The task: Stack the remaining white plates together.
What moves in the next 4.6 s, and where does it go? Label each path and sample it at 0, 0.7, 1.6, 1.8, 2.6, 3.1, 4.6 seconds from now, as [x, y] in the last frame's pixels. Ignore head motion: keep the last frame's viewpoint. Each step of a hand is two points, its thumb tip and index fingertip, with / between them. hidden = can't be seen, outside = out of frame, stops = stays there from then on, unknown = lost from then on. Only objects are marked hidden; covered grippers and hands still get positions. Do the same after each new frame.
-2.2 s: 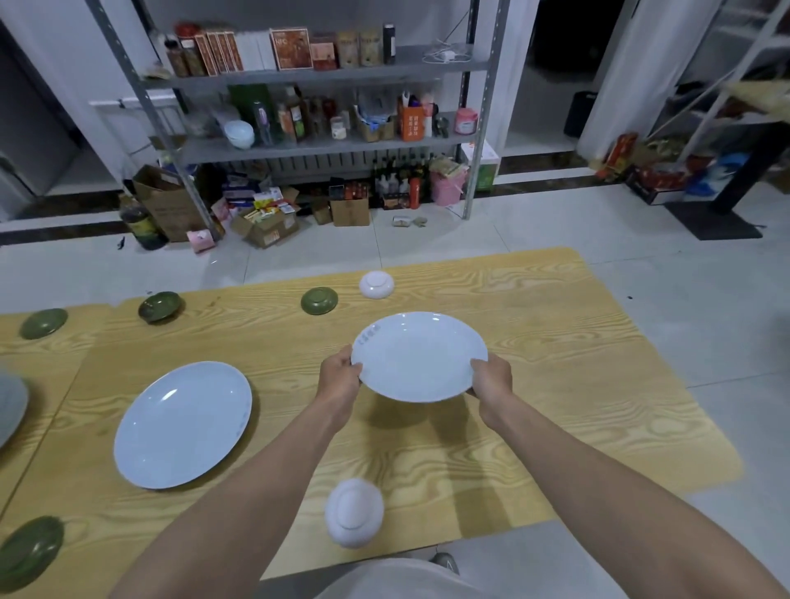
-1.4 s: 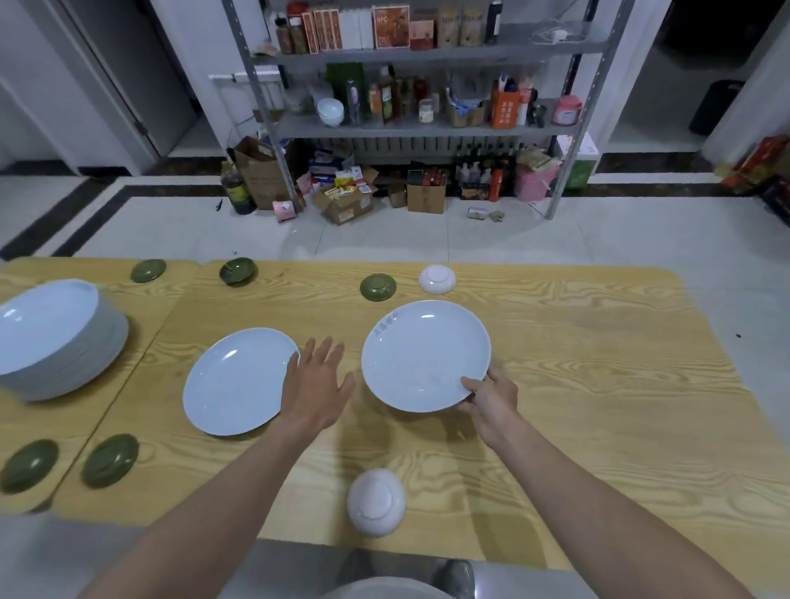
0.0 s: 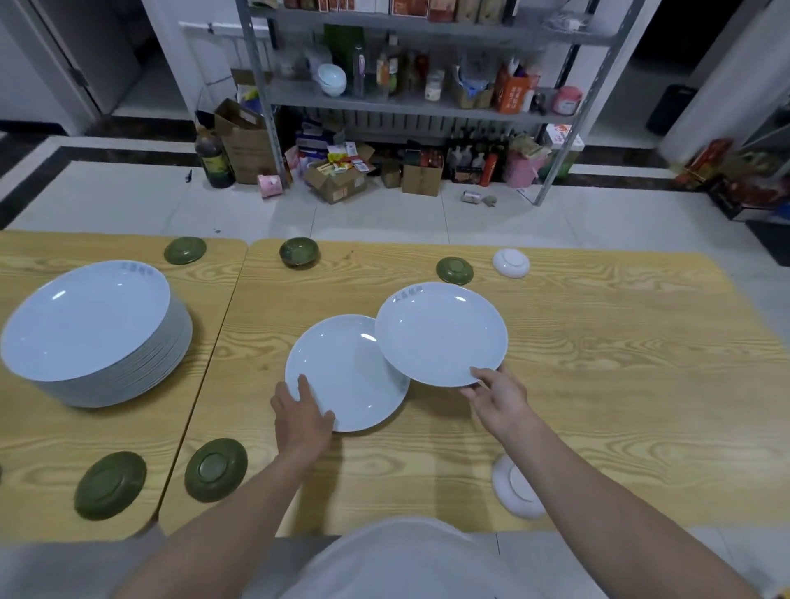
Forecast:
large white plate with rim lettering: [441, 333] [410, 327] [374, 287] [362, 278] [236, 280] [171, 286] [113, 315]
large white plate: [347, 372] [345, 374] [336, 330] [328, 326] [177, 318] [62, 316] [74, 325]
left hand: [330, 409]/[299, 376] [320, 413]/[289, 380] [323, 371]/[273, 345] [316, 367]/[262, 342] [150, 367]/[107, 337] [38, 366]/outside [35, 383]/[5, 355]
right hand: [467, 373]/[476, 353] [439, 361]/[447, 339] [429, 317]/[428, 293] [420, 309]/[418, 286] [261, 317]/[276, 297] [173, 320]/[196, 302] [110, 332]/[148, 312]

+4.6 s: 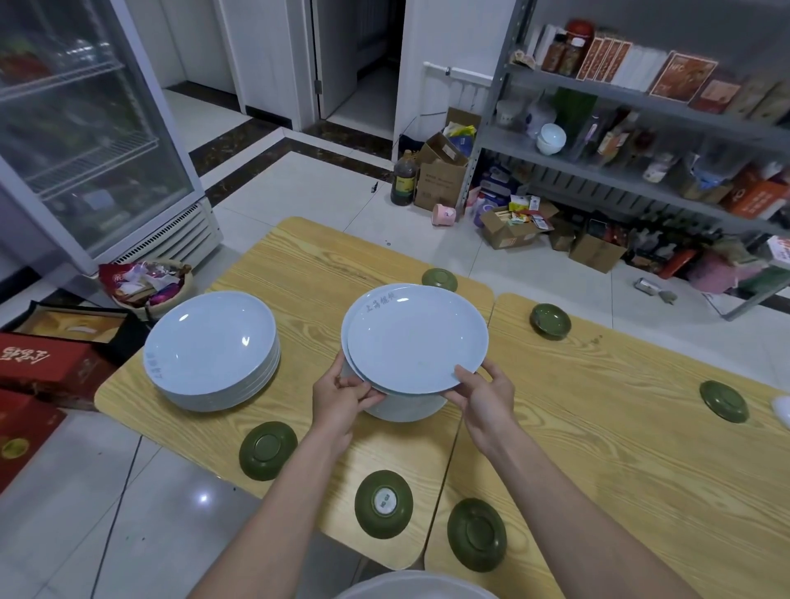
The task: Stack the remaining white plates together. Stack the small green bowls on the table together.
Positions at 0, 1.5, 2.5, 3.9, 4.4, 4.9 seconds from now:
left hand: [371, 388]/[345, 349] [370, 388]/[345, 350] [474, 335]/[457, 297] [442, 262]/[427, 266] [441, 278]/[423, 278] [428, 280]/[438, 270]
right hand: [454, 370]/[471, 356] [448, 367]/[454, 362] [513, 358]/[511, 312] [455, 276]/[460, 286] [442, 272]/[458, 288] [449, 290]/[465, 279]

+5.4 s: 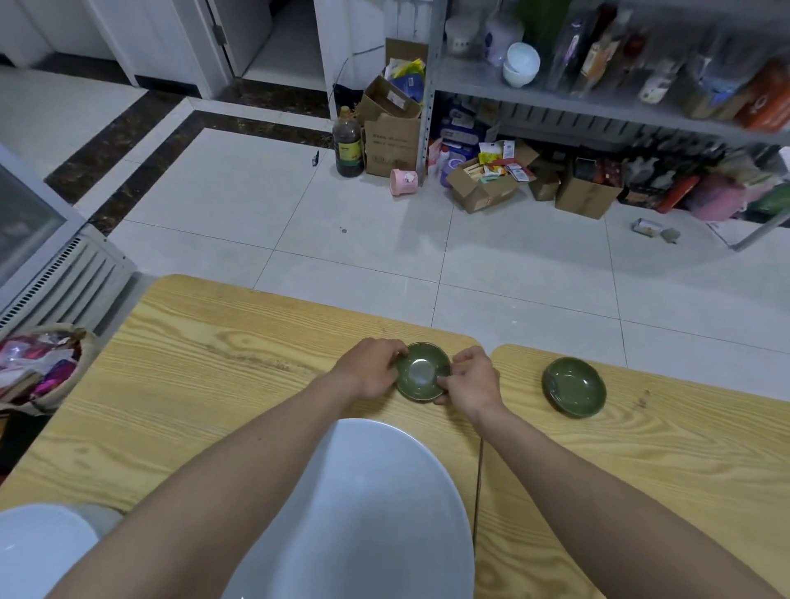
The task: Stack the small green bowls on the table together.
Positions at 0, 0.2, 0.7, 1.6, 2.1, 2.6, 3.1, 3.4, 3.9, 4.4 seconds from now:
small green bowl: [422, 372] [441, 367] [588, 422] outside [715, 458] [692, 443] [747, 510] outside outside outside
small green bowl: [574, 387] [574, 387] [574, 387] [574, 387] [574, 387] [575, 389] [674, 516] outside outside outside
left hand: [390, 368]/[405, 354] [405, 354]/[409, 328] [562, 432]/[546, 375] [713, 550]/[664, 487] [600, 421]/[565, 394] [555, 406]/[548, 373] [652, 531]/[625, 474] outside outside outside
right hand: [447, 385]/[452, 364] [462, 384]/[466, 365] [625, 463]/[626, 429] outside [756, 501]/[767, 475] [728, 481]/[731, 455] outside outside outside outside

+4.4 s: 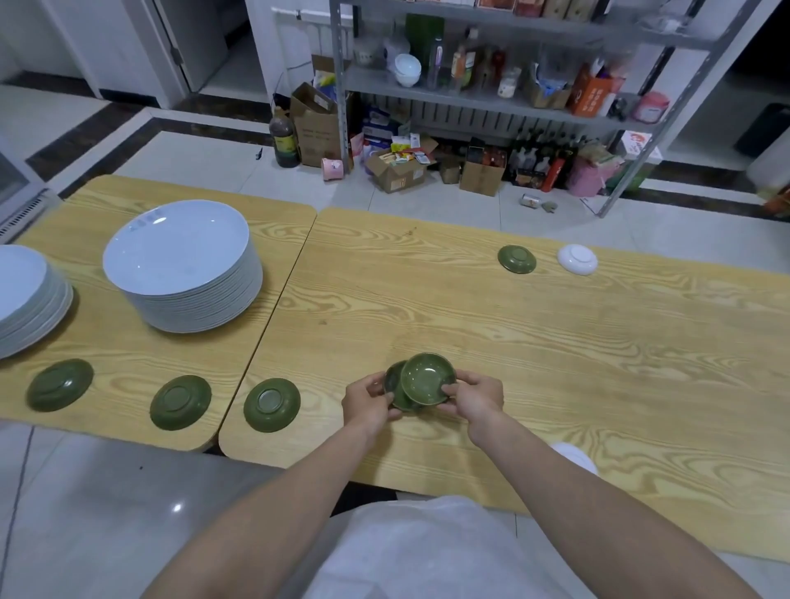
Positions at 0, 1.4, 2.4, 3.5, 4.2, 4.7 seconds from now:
small green bowl: [427, 378] [407, 381] stops
small green bowl: [59, 384] [59, 384] [59, 384] [59, 384] [56, 384] [52, 368]
left hand: [392, 399]/[384, 375] [367, 365]/[358, 338] [63, 466]/[51, 425] [19, 408]/[10, 401] [37, 393]/[5, 398] [9, 362]/[29, 381]
right hand: [443, 393]/[447, 376] [411, 383]/[411, 353] [123, 454]/[122, 393] [48, 391]/[69, 365] [53, 384]/[102, 373] [53, 379]/[74, 355]

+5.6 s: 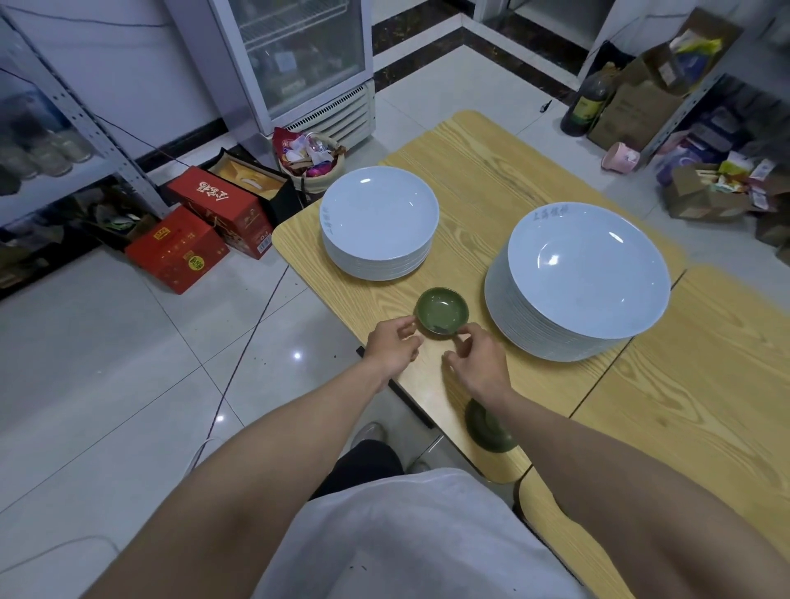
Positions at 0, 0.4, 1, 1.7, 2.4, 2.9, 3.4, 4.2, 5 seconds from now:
small green bowl with sticker: [490, 425] [490, 425] [490, 425] [490, 425] [497, 413] [506, 411] [515, 414] [518, 397] [487, 358]
left hand: [419, 339]/[411, 314] [421, 330]/[415, 307] [435, 359]/[429, 323] [482, 434]/[475, 385] [497, 425]/[475, 416] [472, 400]/[485, 395] [494, 410]/[492, 413] [472, 357]/[460, 322] [423, 324]/[423, 302]
right hand: [445, 354]/[455, 331] [447, 343]/[461, 315] [463, 369]/[476, 326] [507, 449]/[532, 409] [506, 423]/[526, 425] [517, 438]/[533, 429] [530, 433]/[549, 425] [538, 411]/[547, 405] [502, 379]/[507, 369]

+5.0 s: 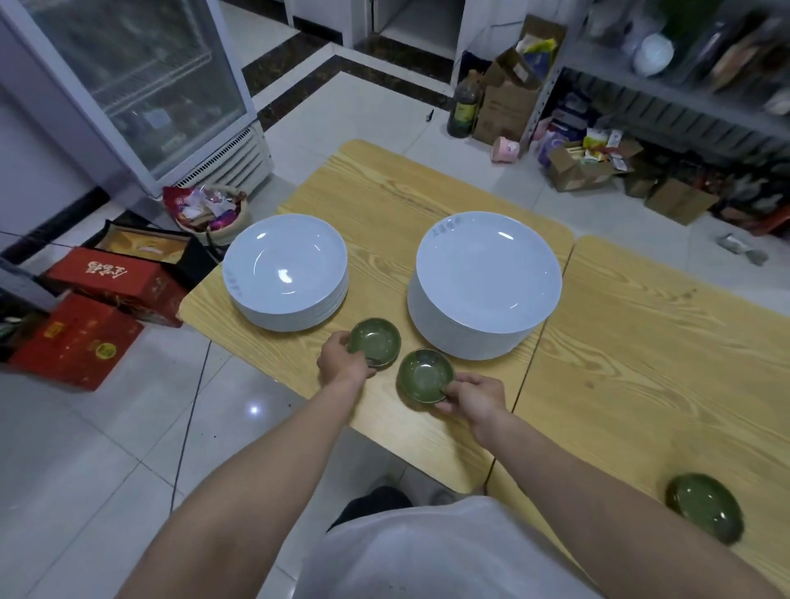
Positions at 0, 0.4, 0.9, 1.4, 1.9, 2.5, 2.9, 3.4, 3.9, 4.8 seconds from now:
small green bowl: [374, 342] [380, 354] [475, 427] [647, 513] [696, 496] [694, 503] [708, 513] hidden hidden hidden
small green bowl with sticker: [426, 377] [432, 379] [549, 456] [742, 559] [786, 523] [736, 510] [715, 504] [723, 511] [733, 520] [733, 520]
left hand: [359, 359]/[354, 337] [364, 367]/[355, 342] [463, 443]/[443, 409] [631, 529]/[606, 479] [678, 502]/[666, 461] [677, 500]/[665, 473] [666, 496]/[669, 473] [679, 499]/[678, 476] [757, 492]/[747, 452] outside
right hand: [444, 392]/[447, 380] [449, 398]/[452, 387] [566, 483]/[568, 466] [759, 597]/[754, 573] outside [751, 535]/[754, 522] [736, 528]/[739, 515] [736, 535]/[754, 524] outside outside

